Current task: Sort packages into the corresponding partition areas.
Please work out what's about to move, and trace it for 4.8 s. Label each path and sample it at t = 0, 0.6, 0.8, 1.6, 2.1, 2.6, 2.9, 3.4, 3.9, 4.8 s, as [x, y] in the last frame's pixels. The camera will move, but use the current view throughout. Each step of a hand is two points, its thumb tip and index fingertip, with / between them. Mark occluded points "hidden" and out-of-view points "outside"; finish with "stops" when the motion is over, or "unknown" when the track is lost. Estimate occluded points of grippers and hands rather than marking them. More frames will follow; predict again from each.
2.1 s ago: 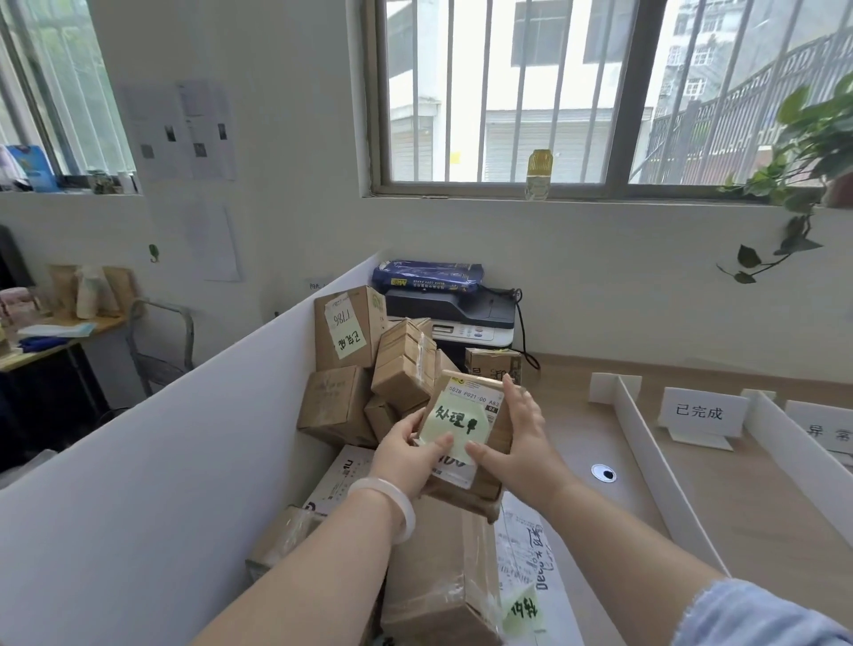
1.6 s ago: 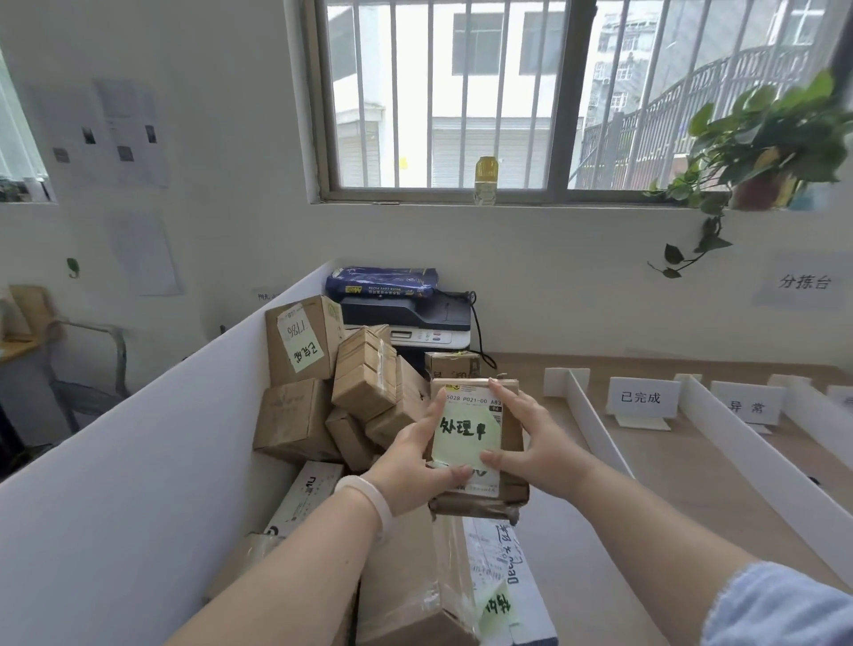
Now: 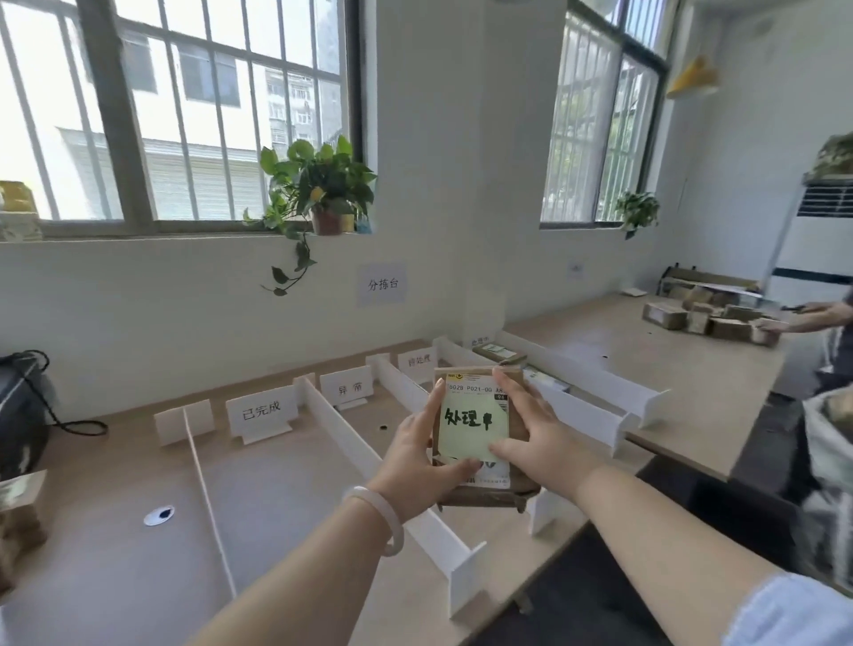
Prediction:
small cardboard box with green 处理中 note: [480, 433] [563, 386] [590, 379] [662, 346] [622, 339] [599, 369] [589, 378] [589, 381] [611, 356] hidden
left hand: [480, 462]/[443, 379] [558, 403]/[539, 347] [587, 395]/[569, 345] [668, 358]/[635, 327] [625, 350]/[594, 331] [597, 386]/[564, 371] [591, 393]/[556, 380] [590, 393]/[557, 382] [556, 342]/[529, 315] [514, 498]/[452, 442]
right hand: [488, 438]/[495, 365] [570, 393]/[582, 343] [598, 387]/[609, 341] [664, 352]/[660, 322] [624, 346]/[612, 325] [601, 376]/[579, 360] [591, 388]/[569, 372] [584, 390]/[565, 374] [563, 335]/[539, 314] [528, 478]/[459, 412]

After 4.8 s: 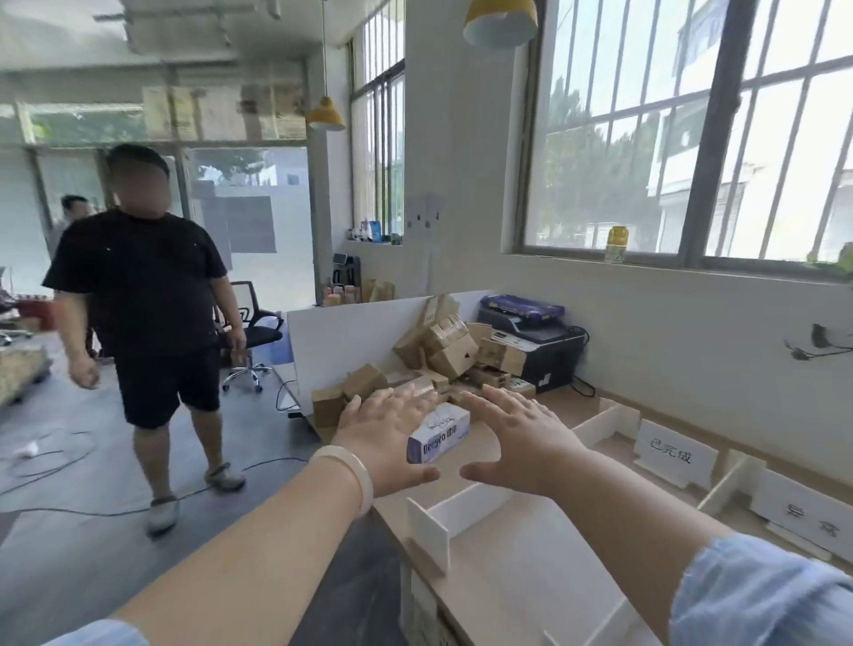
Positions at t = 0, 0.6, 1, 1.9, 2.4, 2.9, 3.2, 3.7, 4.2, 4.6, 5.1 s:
narrow taped cardboard box with yellow 异常 note: [444, 333] [444, 333] [444, 333] [444, 333] [444, 333] [447, 327] [445, 319] [447, 303] [442, 306] [446, 310] [452, 312]
left hand: [443, 463]/[435, 384] [372, 383]/[367, 338] [347, 352]/[350, 319] [391, 324]/[396, 308] [427, 319]/[432, 310] [437, 325]/[443, 321] [433, 316]/[439, 313] [430, 305]/[439, 295] [436, 310]/[439, 296] stops
right hand: [456, 465]/[461, 383] [392, 379]/[398, 337] [367, 353]/[379, 322] [405, 323]/[418, 310] [431, 321]/[447, 317] [439, 326]/[449, 323] [435, 320]/[446, 314] [432, 308]/[451, 296] [432, 306]/[444, 294] [442, 306]/[458, 299] [442, 308]/[461, 299]

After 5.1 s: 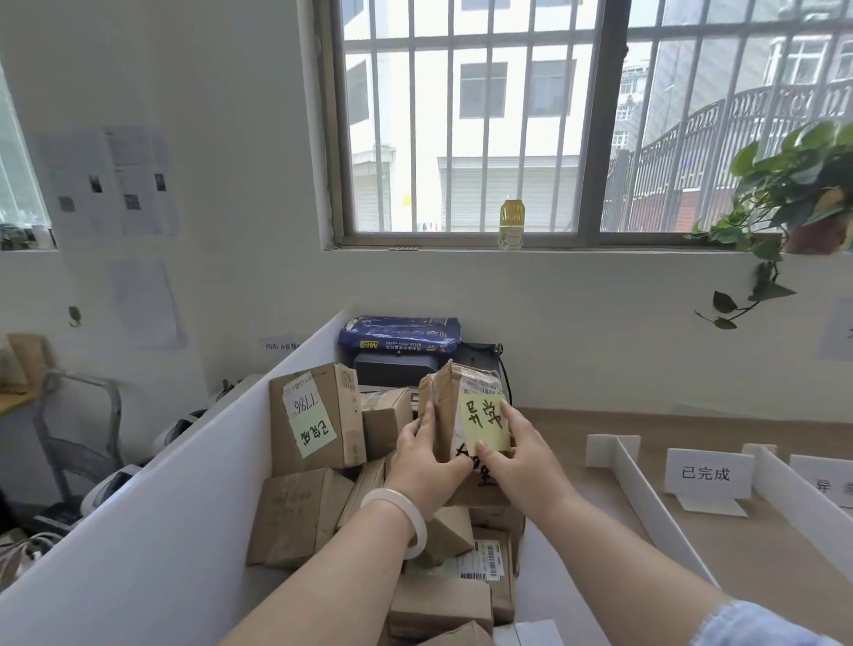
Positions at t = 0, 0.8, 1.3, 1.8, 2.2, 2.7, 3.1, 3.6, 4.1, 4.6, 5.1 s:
narrow taped cardboard box with yellow 异常 note: [467, 429] [619, 458] [815, 524] outside outside hidden outside outside outside outside outside
left hand: [473, 451]/[432, 398] [634, 488]/[592, 408] [825, 559]/[776, 456] outside outside unknown
right hand: [478, 441]/[500, 395] [631, 474]/[643, 410] [838, 538]/outside outside outside unknown

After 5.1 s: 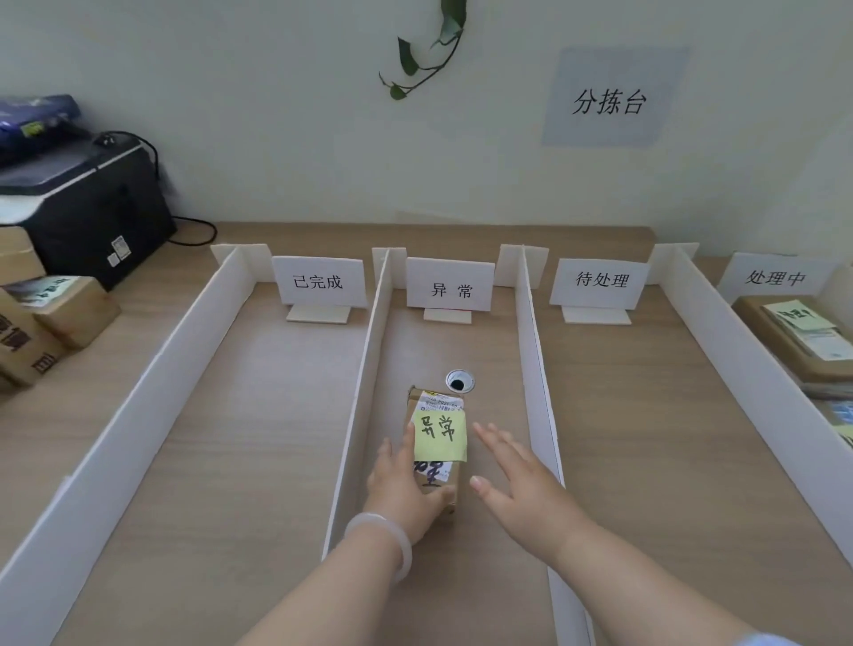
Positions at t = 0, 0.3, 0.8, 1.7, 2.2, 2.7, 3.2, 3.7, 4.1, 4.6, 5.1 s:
narrow taped cardboard box with yellow 异常 note: [436, 446] [435, 431] [423, 355] [420, 348] stops
left hand: [453, 484]/[408, 419] [459, 470]/[405, 416] [443, 380]/[398, 343] [376, 395]/[344, 297] outside unknown
right hand: [472, 473]/[472, 417] [458, 455]/[459, 396] [446, 390]/[456, 336] [409, 414]/[420, 305] outside unknown

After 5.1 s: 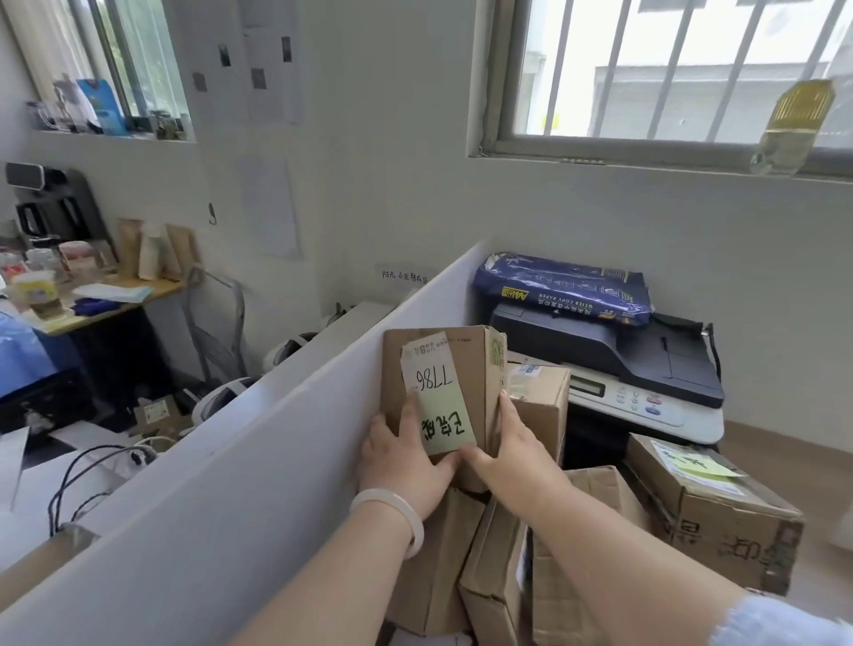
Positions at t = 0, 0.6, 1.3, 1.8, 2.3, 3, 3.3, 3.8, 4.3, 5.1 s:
cardboard box with green 已完成 note and 7786 label: [443, 397] [497, 380] outside outside outside outside outside hidden hidden hidden
left hand: [461, 441]/[405, 384] [526, 438]/[470, 369] [780, 625]/[600, 474] outside/[668, 550] outside outside outside unknown
right hand: [461, 439]/[504, 382] [540, 428]/[576, 371] outside outside outside outside unknown

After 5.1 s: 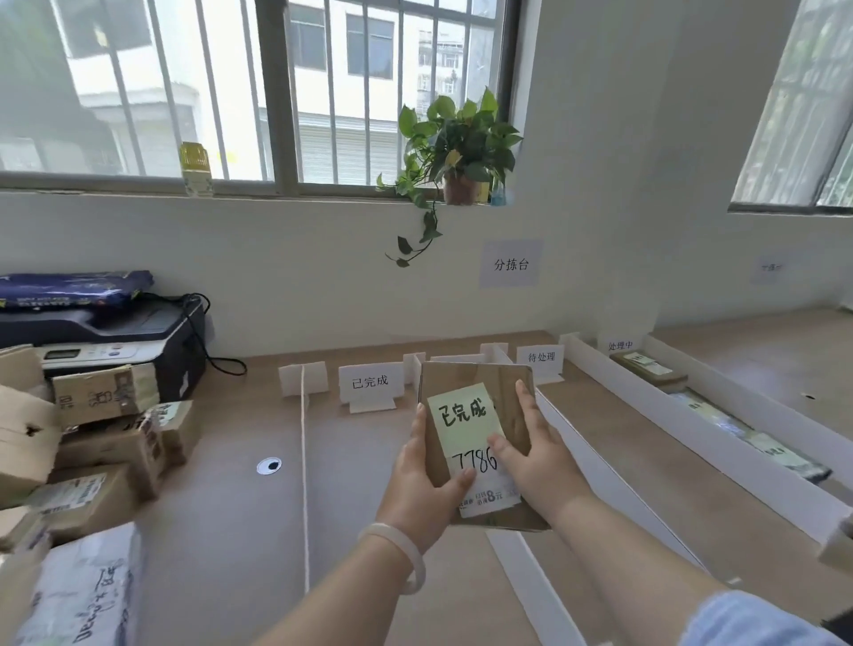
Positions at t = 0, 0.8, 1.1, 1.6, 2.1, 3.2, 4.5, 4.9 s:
cardboard box with green 已完成 note and 7786 label: [480, 444] [384, 457] [372, 466] [368, 459] [368, 453] [349, 412] [302, 432] [302, 432]
left hand: [471, 468]/[421, 401] [372, 467]/[340, 429] [362, 473]/[330, 442] [363, 463]/[331, 439] [368, 474]/[336, 454] [346, 432]/[319, 412] outside outside
right hand: [492, 430]/[521, 377] [388, 438]/[405, 405] [375, 450]/[389, 422] [370, 445]/[381, 421] [381, 476]/[383, 445] [361, 428]/[365, 405] outside outside

